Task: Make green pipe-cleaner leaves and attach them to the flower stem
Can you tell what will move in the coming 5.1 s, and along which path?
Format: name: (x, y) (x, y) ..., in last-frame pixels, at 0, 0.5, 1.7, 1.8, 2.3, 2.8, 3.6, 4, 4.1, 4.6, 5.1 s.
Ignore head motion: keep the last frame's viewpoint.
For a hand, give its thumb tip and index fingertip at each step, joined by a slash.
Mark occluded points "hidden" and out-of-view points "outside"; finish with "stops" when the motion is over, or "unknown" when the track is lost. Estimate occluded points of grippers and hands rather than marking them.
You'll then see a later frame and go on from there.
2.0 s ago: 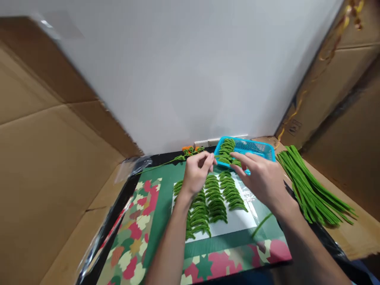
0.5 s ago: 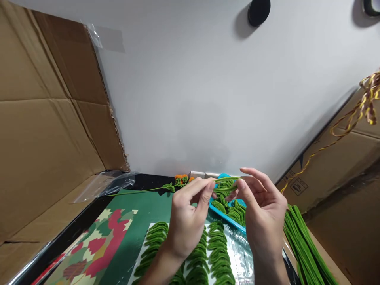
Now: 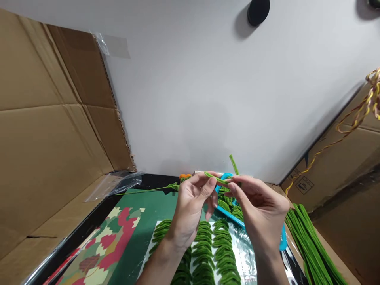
green pipe cleaner: (220, 180) (218, 202) (215, 203) (215, 202) (216, 206) (212, 194) (220, 205) (224, 189) (224, 189) (225, 188) (221, 199)
left hand: (217, 177)/(218, 178) (217, 186)/(214, 202) (225, 199)/(224, 201) (226, 201)/(225, 202) (226, 202)/(225, 212) (220, 188)/(217, 193) (222, 183)/(218, 200) (224, 184)/(220, 202) (224, 183)/(218, 202) (224, 186)/(219, 210) (225, 187)/(221, 213)
right hand: (230, 185)/(232, 179) (227, 190)/(221, 186) (227, 195)/(228, 205) (226, 196)/(227, 207) (229, 194)/(230, 210) (230, 183)/(226, 196) (229, 186)/(231, 180) (229, 184)/(235, 178) (228, 185)/(234, 180) (223, 189)/(225, 186) (225, 188)/(225, 188)

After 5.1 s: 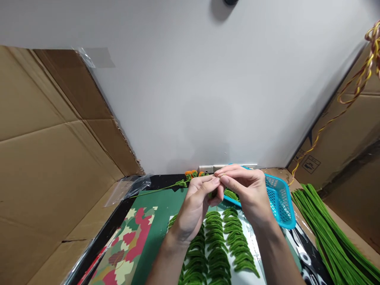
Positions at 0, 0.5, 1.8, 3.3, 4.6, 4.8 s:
green pipe cleaner: (217, 188) (228, 177) (234, 178) (235, 181) (243, 176) (237, 176)
left hand: (221, 177)/(219, 202) (222, 171)/(224, 189) (230, 173)/(232, 182) (230, 175)/(234, 203) (243, 186)/(234, 177) (236, 184)/(231, 177)
right hand: (220, 178)/(220, 178) (235, 169)/(235, 169) (240, 167)/(241, 171) (240, 168)/(242, 174) (250, 165)/(253, 173) (246, 164)/(249, 172)

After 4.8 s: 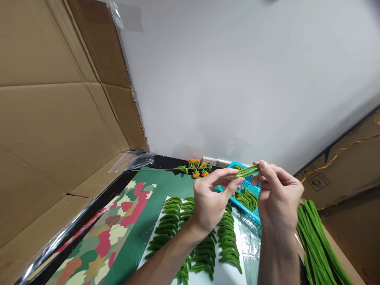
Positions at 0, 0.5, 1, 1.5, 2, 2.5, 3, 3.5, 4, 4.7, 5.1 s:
green pipe cleaner: (247, 172) (246, 169) (244, 169) (239, 167) (232, 167) (227, 168) (228, 168) (225, 165) (223, 165) (231, 168) (259, 181)
black and white scissors: (293, 266) (293, 266) (293, 266) (293, 266) (293, 266) (293, 266) (293, 266) (293, 266) (293, 266) (293, 266) (304, 266)
left hand: (244, 179)/(239, 171) (239, 175)/(239, 167) (234, 175)/(234, 169) (237, 171)/(236, 165) (233, 164)/(230, 171) (230, 164)/(226, 174) (236, 169)/(231, 169) (229, 164)/(226, 166) (229, 162)/(225, 169) (236, 170)/(235, 174) (263, 185)/(262, 185)
right hand: (260, 163)/(261, 171) (260, 163)/(259, 172) (257, 163)/(257, 172) (250, 161)/(249, 167) (241, 163)/(239, 172) (239, 173)/(238, 166) (239, 169)/(237, 175) (232, 172)/(228, 173) (234, 172)/(230, 171) (242, 185)/(238, 185) (303, 277)/(300, 274)

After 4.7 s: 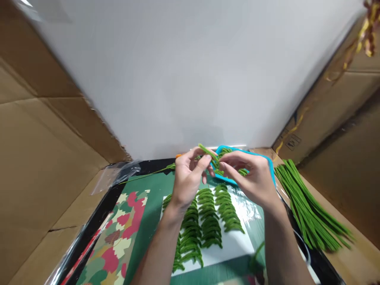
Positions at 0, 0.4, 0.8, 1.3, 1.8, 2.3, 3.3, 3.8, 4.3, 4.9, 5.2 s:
green pipe cleaner: (209, 154) (237, 158) (235, 158) (226, 161) (199, 144) (171, 147) (166, 142) (179, 152) (186, 156) (180, 161) (182, 159)
black and white scissors: (295, 226) (288, 213) (285, 216) (300, 216) (224, 184) (174, 187) (172, 180) (176, 165) (180, 161) (178, 172) (181, 170)
left hand: (213, 154)/(214, 158) (241, 160)/(241, 161) (238, 157)/(235, 170) (237, 157)/(234, 164) (204, 148)/(200, 149) (176, 151)/(174, 159) (171, 146)/(167, 155) (184, 154)/(184, 156) (182, 156)/(184, 159) (178, 157)/(189, 147) (180, 158)/(188, 147)
right hand: (222, 166)/(218, 167) (289, 221)/(287, 220) (289, 235)/(292, 225) (294, 234)/(301, 216) (248, 217)/(210, 188) (193, 204)/(183, 198) (190, 208)/(180, 197) (196, 190)/(178, 183) (214, 185)/(176, 182) (181, 219)/(176, 178) (175, 214)/(176, 178)

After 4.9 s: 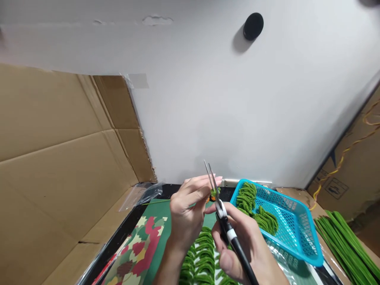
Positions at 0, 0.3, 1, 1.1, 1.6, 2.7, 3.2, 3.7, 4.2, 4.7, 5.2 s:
green pipe cleaner: (214, 194) (216, 192) (217, 191) (216, 192) (219, 193) (220, 197) (223, 197) (213, 178) (231, 185) (285, 250) (282, 231)
black and white scissors: (221, 211) (222, 211) (223, 211) (225, 210) (226, 211) (228, 215) (229, 216) (224, 215) outside outside outside
left hand: (212, 188)/(223, 182) (213, 190)/(223, 182) (212, 188)/(223, 182) (212, 189)/(224, 182) (215, 189)/(229, 185) (217, 193)/(233, 195) (221, 195)/(235, 200) (218, 182)/(222, 181) (237, 190)/(237, 197) (286, 258)/(273, 273) (288, 239)/(290, 238)
right hand: (217, 263)/(207, 210) (211, 255)/(207, 210) (216, 270)/(212, 210) (217, 268)/(213, 209) (220, 266)/(216, 204) (218, 272)/(214, 217) (211, 256)/(215, 225) (205, 252)/(213, 238) outside outside outside

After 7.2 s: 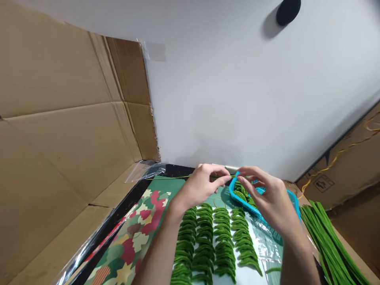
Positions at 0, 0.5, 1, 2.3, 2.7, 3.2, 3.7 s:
green pipe cleaner: (224, 177) (229, 170) (231, 168) (227, 169) (237, 165) (238, 161) (247, 161)
left hand: (231, 177)/(231, 182) (239, 170)/(237, 174) (238, 168)/(235, 169) (239, 169)/(234, 172) (239, 164)/(232, 168) (234, 157)/(231, 163) (241, 166)/(241, 166)
right hand: (240, 178)/(235, 175) (241, 171)/(237, 175) (239, 167)/(237, 173) (238, 166)/(235, 174) (245, 162)/(243, 173) (249, 160)/(246, 165) (247, 160)/(244, 158)

